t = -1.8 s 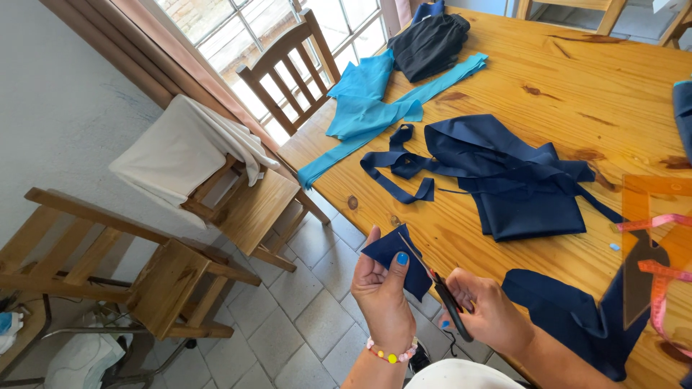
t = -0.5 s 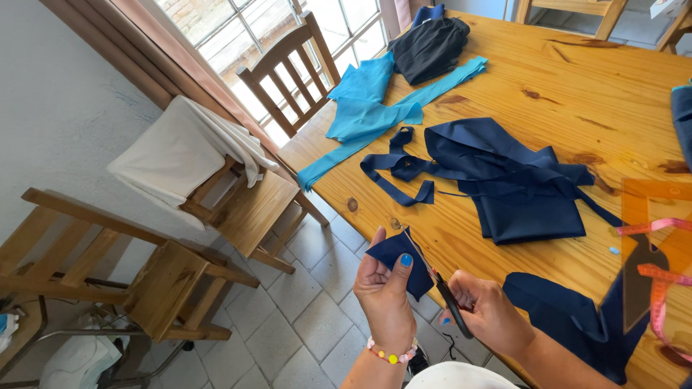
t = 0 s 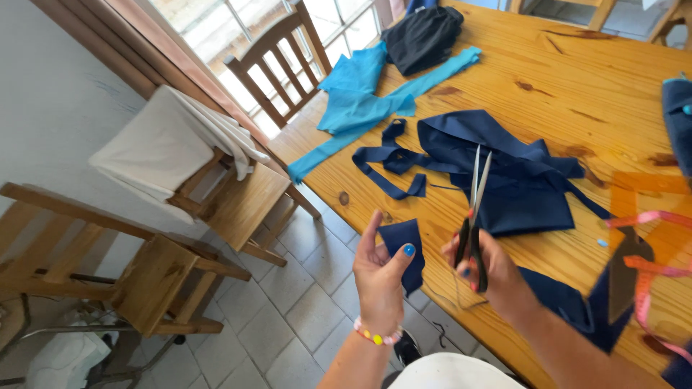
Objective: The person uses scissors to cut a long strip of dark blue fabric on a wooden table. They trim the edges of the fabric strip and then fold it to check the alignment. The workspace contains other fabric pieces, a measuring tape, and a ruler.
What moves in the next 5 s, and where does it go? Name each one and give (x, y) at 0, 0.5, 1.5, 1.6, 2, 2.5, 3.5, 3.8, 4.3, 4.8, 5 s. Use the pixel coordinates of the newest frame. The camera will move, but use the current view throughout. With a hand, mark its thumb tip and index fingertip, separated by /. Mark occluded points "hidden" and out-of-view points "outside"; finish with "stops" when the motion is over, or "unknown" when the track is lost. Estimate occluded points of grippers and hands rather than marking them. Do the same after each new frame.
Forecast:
short dark blue fabric strip: (403, 246) (453, 251) (388, 212) (380, 209) (381, 205) (378, 203) (415, 188) (418, 183) stops
scissors with red and black handles: (472, 221) (498, 194) (482, 240) (488, 247) (501, 243) (506, 247) stops
left hand: (410, 247)/(379, 215) (455, 271)/(452, 218) (358, 193)/(360, 178) (350, 189)/(353, 176) (352, 187)/(350, 189) (355, 184)/(355, 179) (413, 183)/(416, 184) (412, 181)/(423, 181) stops
right hand: (454, 265)/(455, 241) (466, 238)/(478, 219) (458, 261)/(480, 262) (481, 270)/(503, 264) (506, 264)/(524, 250) (411, 235)/(414, 235) (416, 162)/(416, 162) (421, 158)/(423, 151) stops

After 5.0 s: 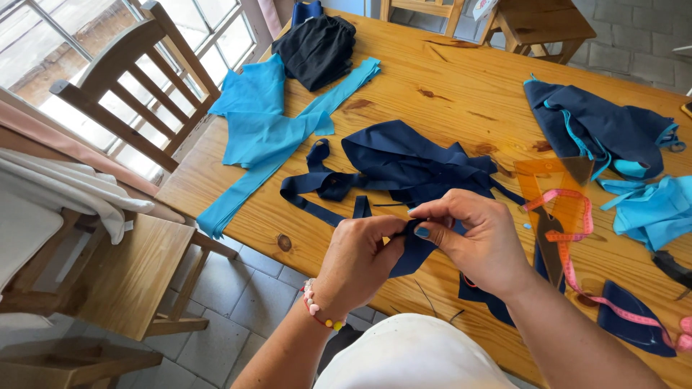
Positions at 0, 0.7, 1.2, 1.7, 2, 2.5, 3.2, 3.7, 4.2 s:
short dark blue fabric strip: (413, 253) (413, 253) (423, 235) (445, 250) (435, 250) (430, 259) (408, 251) (398, 269) (396, 273)
left hand: (396, 242)/(411, 241) (396, 240)/(411, 238) (422, 262)/(410, 241) (418, 279)/(411, 245) (395, 263)/(388, 248) (381, 259)/(381, 266) (370, 254)/(370, 249) (366, 269)/(363, 261) (362, 270)/(359, 268)
right hand: (415, 225)/(415, 216) (412, 226)/(414, 221) (444, 209)/(448, 210) (483, 212)/(488, 215) (486, 224)/(491, 223) (480, 242)/(476, 235) (451, 257)/(448, 252) (425, 279)/(425, 273) (423, 283)/(433, 265)

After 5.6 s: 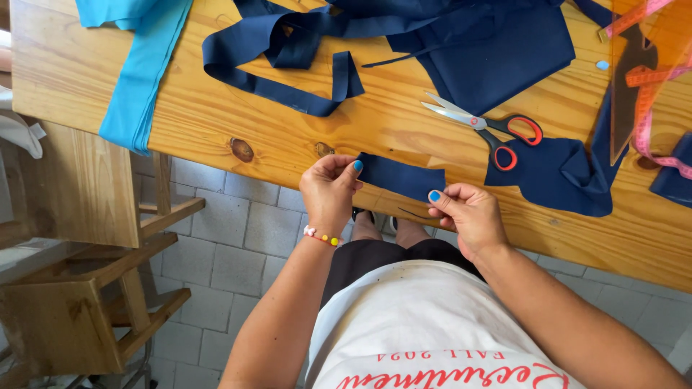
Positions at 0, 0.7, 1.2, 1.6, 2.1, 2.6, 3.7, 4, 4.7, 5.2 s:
short dark blue fabric strip: (401, 177) (397, 176) (399, 182) (410, 175) (421, 174) (446, 190) (439, 199) (439, 204) (433, 247) (421, 262)
left hand: (359, 164)/(358, 162) (350, 158)/(350, 159) (355, 162)/(342, 151) (357, 153)/(343, 138) (371, 147)/(358, 129) (390, 192)/(391, 182) (380, 208)/(372, 198) (380, 212)/(376, 202) (382, 217)/(375, 205) (404, 235)/(402, 217)
right hand: (432, 192)/(438, 196) (425, 193)/(434, 189) (433, 209)/(430, 196) (442, 212)/(446, 193) (468, 206)/(471, 201) (484, 188)/(492, 176) (494, 186)/(505, 168) (493, 187)/(504, 171) (509, 279)/(509, 271) (450, 315)/(453, 317)

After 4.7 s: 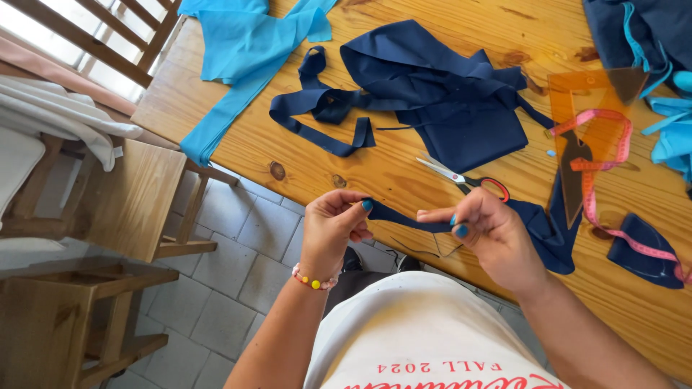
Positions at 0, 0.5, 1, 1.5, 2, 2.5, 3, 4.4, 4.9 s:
short dark blue fabric strip: (405, 219) (396, 229) (407, 229) (414, 236) (413, 236) (413, 236) (414, 236) (418, 230) (415, 224)
left hand: (372, 203)/(369, 198) (387, 216)/(386, 200) (395, 220)/(389, 167) (401, 227)/(406, 164) (400, 227)/(402, 162) (399, 227)/(402, 162) (402, 226)/(407, 161) (402, 225)/(395, 219) (395, 228)/(394, 209)
right hand: (452, 227)/(454, 226) (412, 265)/(414, 266) (418, 237)/(415, 243) (418, 229)/(424, 207) (420, 225)/(422, 210) (416, 225)/(416, 216) (414, 224)/(421, 216) (430, 222)/(438, 211) (442, 245)/(432, 249)

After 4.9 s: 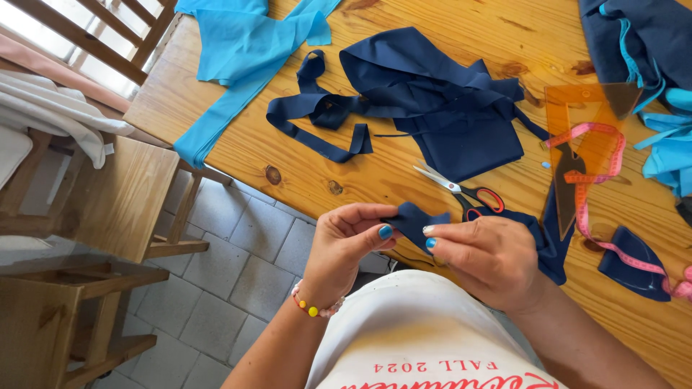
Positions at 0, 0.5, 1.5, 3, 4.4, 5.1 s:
short dark blue fabric strip: (415, 225) (414, 222) (407, 236) (404, 223) (378, 209) (385, 198)
scissors with red and black handles: (458, 190) (458, 190) (458, 190) (458, 190) (477, 201) (420, 255)
left hand: (394, 228)/(394, 209) (392, 219)/(383, 202) (392, 234)/(389, 215) (394, 238)/(394, 218) (381, 228)/(368, 202) (388, 222)/(378, 185)
right hand: (442, 246)/(432, 250) (428, 253)/(426, 258) (396, 265)/(401, 239) (388, 247)/(400, 215) (499, 233)/(505, 218) (465, 308)/(422, 279)

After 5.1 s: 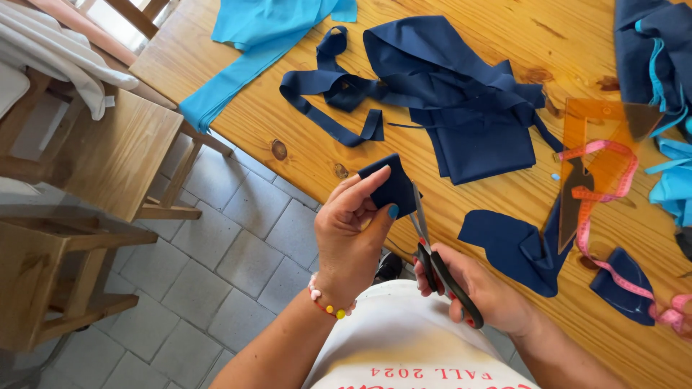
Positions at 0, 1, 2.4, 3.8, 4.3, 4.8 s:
short dark blue fabric strip: (390, 187) (397, 185) (400, 182) (404, 184) stops
scissors with red and black handles: (427, 249) (429, 236) (432, 234) (433, 235) (435, 236) (436, 240)
right hand: (459, 309)/(416, 274) (452, 301)/(423, 267) (455, 303)/(427, 262) (452, 302)/(430, 267) (449, 302)/(433, 270) (440, 298)/(430, 275)

